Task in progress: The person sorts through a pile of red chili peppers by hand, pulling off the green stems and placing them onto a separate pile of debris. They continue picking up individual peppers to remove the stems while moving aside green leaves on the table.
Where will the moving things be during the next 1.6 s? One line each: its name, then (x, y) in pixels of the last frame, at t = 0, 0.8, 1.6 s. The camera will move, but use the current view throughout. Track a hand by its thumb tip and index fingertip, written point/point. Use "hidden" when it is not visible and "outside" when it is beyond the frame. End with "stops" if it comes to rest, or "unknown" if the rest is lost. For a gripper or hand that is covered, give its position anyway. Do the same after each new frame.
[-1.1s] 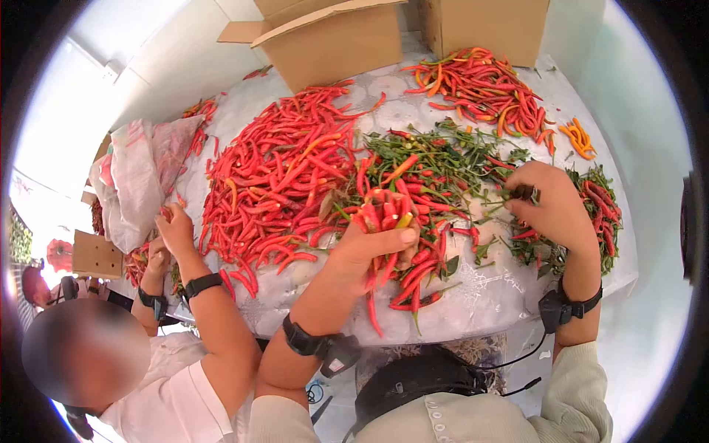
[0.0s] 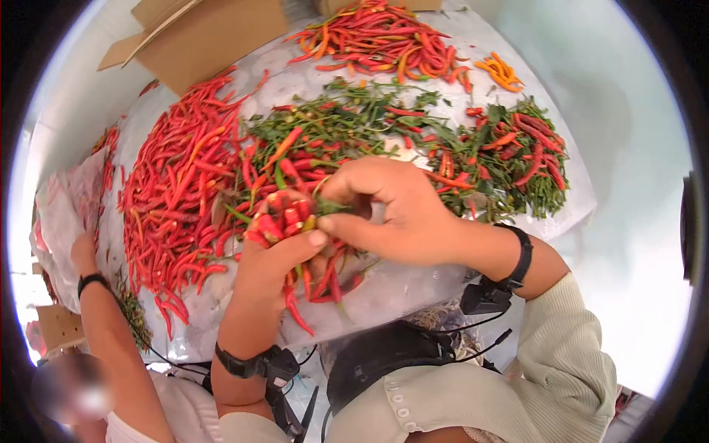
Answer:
bunch of red chili peppers: (284, 225) (273, 217) (253, 215)
red chili pepper: (501, 141) (507, 144) (268, 203)
left hand: (318, 236)/(303, 204) (294, 216)/(294, 190) (284, 213)/(277, 188)
right hand: (332, 226)/(336, 211) (515, 145)/(518, 133) (305, 213)/(311, 206)

